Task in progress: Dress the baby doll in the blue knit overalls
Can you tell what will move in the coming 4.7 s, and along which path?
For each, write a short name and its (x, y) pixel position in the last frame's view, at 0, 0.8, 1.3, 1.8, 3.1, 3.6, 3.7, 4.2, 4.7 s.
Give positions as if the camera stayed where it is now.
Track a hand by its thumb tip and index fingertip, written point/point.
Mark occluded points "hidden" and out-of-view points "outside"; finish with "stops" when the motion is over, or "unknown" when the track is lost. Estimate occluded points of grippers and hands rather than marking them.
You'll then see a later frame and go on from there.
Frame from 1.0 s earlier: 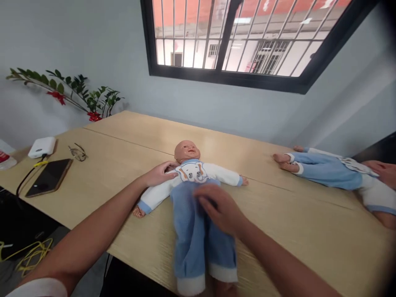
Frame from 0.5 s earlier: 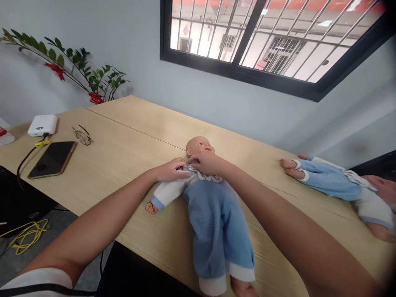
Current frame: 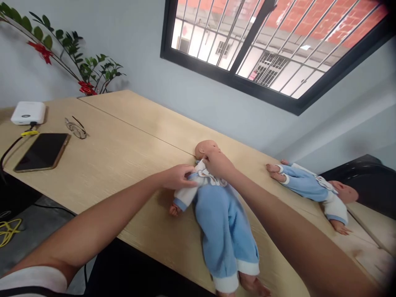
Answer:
baby doll in white top: (210, 180) (217, 179) (215, 181) (216, 176) (215, 176) (213, 182) (212, 184) (202, 188) (203, 189)
blue knit overalls: (220, 216) (221, 214) (221, 214) (215, 206) (204, 206) (202, 217) (199, 220) (188, 230) (188, 232)
left hand: (198, 184)/(189, 179) (200, 193)/(203, 182) (199, 197)/(203, 182) (198, 185)/(201, 180) (194, 179)/(195, 178) (197, 186)/(202, 183) (197, 178)/(200, 176) (198, 176)/(202, 176) (198, 176)/(200, 179)
right hand: (205, 159)/(202, 162) (210, 160)/(203, 158) (204, 164)/(202, 166) (204, 158)/(201, 159) (232, 175)/(225, 167) (230, 178)/(224, 177) (227, 180)/(223, 178) (220, 182)/(219, 185) (237, 195)/(234, 202)

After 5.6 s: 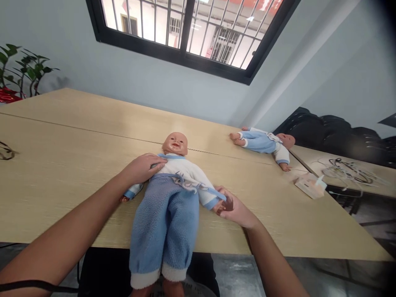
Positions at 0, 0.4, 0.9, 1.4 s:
baby doll in white top: (172, 175) (173, 174) (173, 170) (183, 159)
blue knit overalls: (166, 216) (166, 215) (171, 209) (189, 192)
left hand: (165, 165)/(169, 163) (165, 164)/(169, 162) (166, 163)/(169, 160) (180, 158)/(175, 154)
right hand: (220, 214)/(218, 199) (214, 212)/(220, 202) (215, 189)/(224, 197) (212, 201)/(218, 197)

